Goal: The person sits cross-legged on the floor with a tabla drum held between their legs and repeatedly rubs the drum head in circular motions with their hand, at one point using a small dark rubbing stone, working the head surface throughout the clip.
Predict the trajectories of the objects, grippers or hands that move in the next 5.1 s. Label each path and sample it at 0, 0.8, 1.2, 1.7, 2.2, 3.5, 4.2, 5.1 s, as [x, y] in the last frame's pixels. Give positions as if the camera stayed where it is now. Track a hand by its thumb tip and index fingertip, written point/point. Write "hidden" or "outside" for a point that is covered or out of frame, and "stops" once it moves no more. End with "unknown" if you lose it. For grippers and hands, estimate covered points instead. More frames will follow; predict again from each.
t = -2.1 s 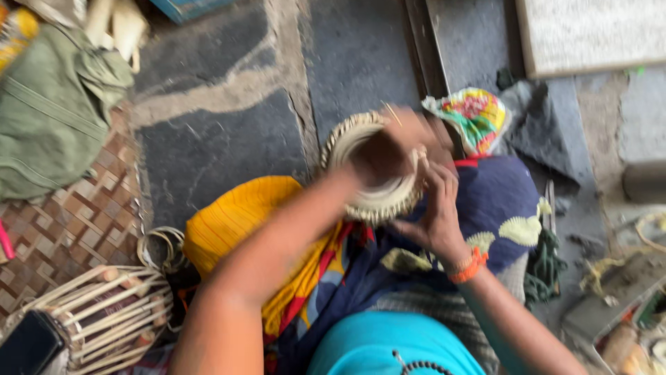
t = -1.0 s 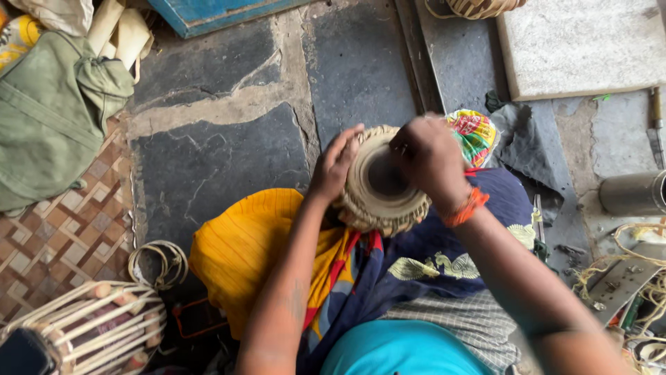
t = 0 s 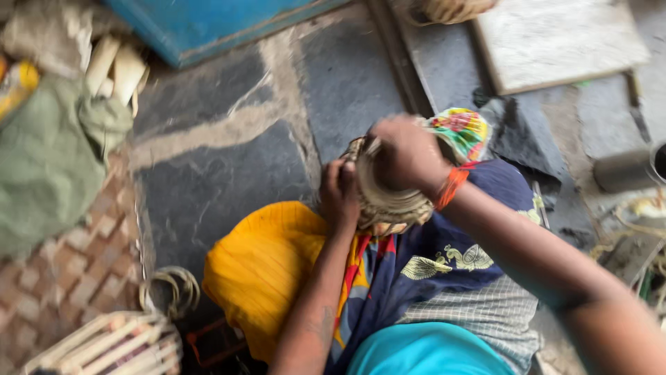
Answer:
small tabla drum with braided rim: [393, 181] [394, 187] [397, 204] [408, 199] [408, 194] [404, 198] [407, 192] [408, 192]
left hand: [347, 164]/[346, 163] [387, 127]/[389, 116] [395, 146]/[395, 147] [409, 144]/[409, 141] [401, 141]/[400, 141] [400, 138]/[399, 139] [398, 141]/[396, 142] [392, 139]/[391, 141]
right hand: [380, 163]/[376, 146] [377, 203]/[372, 187] [376, 204]/[386, 187] [381, 220]/[384, 205] [381, 254]/[394, 230] [398, 177]/[406, 160] [379, 237]/[377, 216] [368, 237]/[367, 221]

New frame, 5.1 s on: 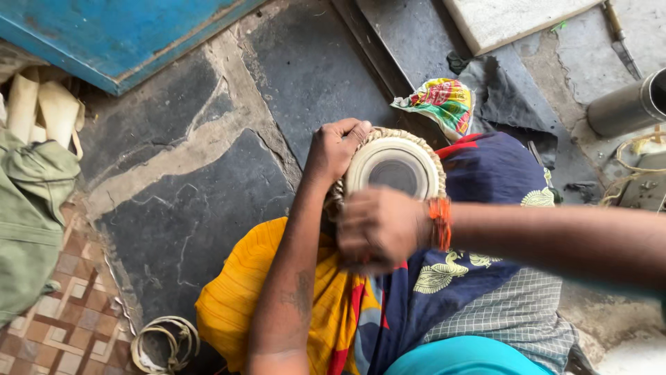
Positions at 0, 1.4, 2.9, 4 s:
small tabla drum with braided rim: [391, 180] [381, 172] [356, 171] [381, 171]
left hand: [363, 127]/[363, 128] [369, 216]/[326, 164] [353, 219]/[331, 200] [332, 140]/[341, 127]
right hand: [358, 240]/[353, 222] [345, 197]/[342, 176] [343, 184]/[336, 161] [373, 211]/[365, 197]

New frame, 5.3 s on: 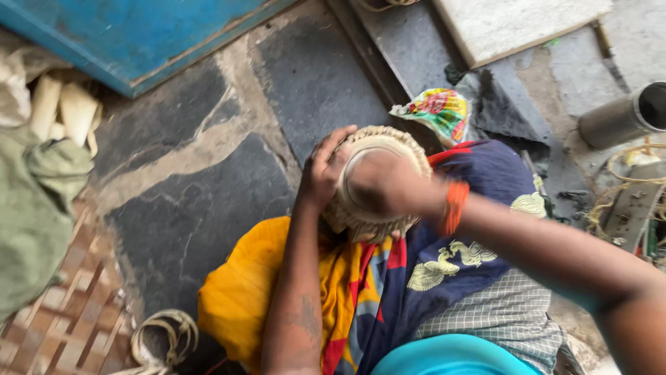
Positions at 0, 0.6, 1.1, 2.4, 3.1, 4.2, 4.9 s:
left hand: [348, 146]/[351, 130] [343, 147]/[333, 139] [346, 150]/[350, 134] [344, 151]/[351, 135] [341, 152]/[350, 137] [339, 156]/[338, 139] [341, 149]/[351, 132]
right hand: [371, 208]/[363, 188] [363, 194]/[360, 172] [373, 238]/[367, 226] [380, 217]/[367, 197] [365, 216]/[365, 202] [366, 222]/[356, 207] [377, 220]/[365, 202]

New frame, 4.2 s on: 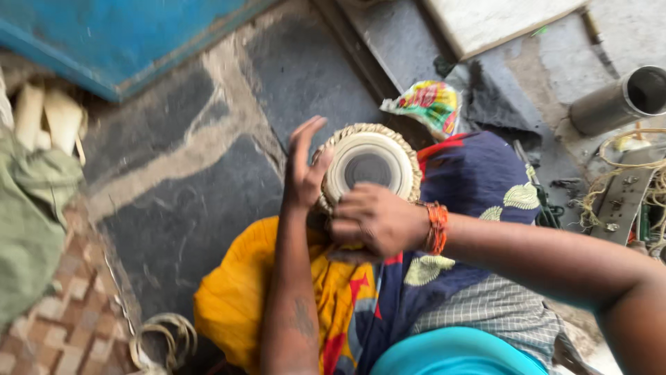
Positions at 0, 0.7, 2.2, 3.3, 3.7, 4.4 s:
left hand: [329, 153]/[328, 136] [330, 145]/[340, 128] [334, 144]/[341, 127] [330, 146]/[338, 134] [330, 147]/[339, 138] [326, 143]/[339, 129]
right hand: [359, 218]/[348, 203] [369, 216]/[357, 198] [347, 187]/[337, 170] [331, 182]/[335, 167] [338, 184]/[327, 164] [335, 195]/[323, 178]

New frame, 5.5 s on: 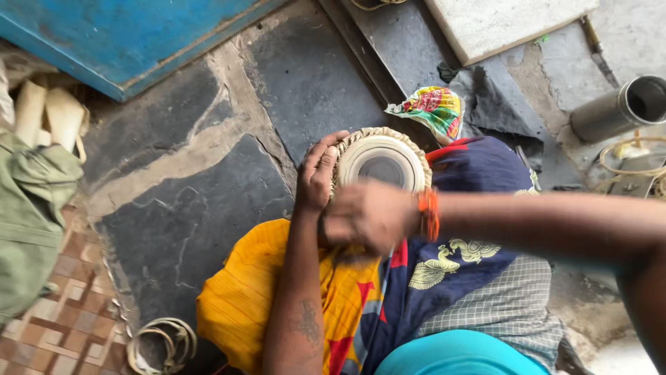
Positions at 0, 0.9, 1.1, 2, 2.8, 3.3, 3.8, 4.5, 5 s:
small tabla drum with braided rim: [380, 177] [378, 183] [378, 177] [376, 182] [389, 171] [371, 179] [370, 183] [379, 181] [379, 193]
small dark rubbing stone: hidden hidden hidden hidden [387, 132] [368, 141] hidden hidden hidden
left hand: [331, 153]/[341, 138] [329, 150]/[337, 138] [332, 153]/[340, 138] [345, 149]/[346, 133] [349, 122]/[353, 119] [335, 133]/[337, 129] [330, 143]/[335, 141] [339, 144]/[341, 140] [339, 145]/[342, 141]
right hand: [355, 177]/[338, 158] [334, 179]/[326, 156] [345, 216]/[333, 200] [376, 208]/[364, 188] [372, 134]/[391, 132] [363, 161]/[377, 148] [353, 249]/[366, 223] [384, 232]/[374, 216] [371, 195]/[367, 174]

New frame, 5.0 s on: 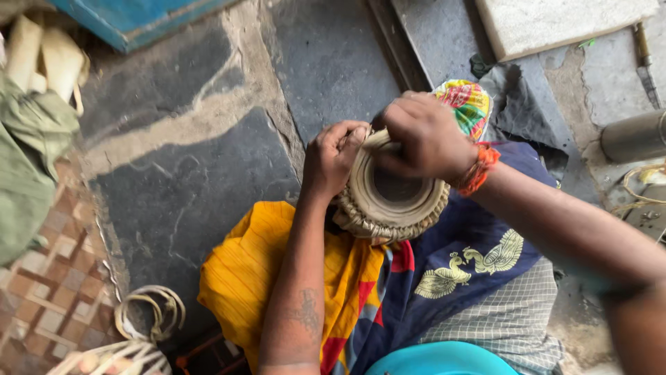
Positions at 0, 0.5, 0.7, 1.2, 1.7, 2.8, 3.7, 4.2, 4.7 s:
small tabla drum with braided rim: [393, 185] [395, 176] [392, 186] [394, 178] [393, 184] [395, 177] [401, 171] [395, 174] [397, 165]
right hand: [385, 187]/[384, 163] [361, 265]/[378, 234] [370, 188]/[375, 163] [358, 221]/[364, 209] [358, 210]/[357, 192] [373, 180]/[364, 155] [358, 216]/[351, 202] [362, 166]/[355, 146] [366, 207]/[348, 192]

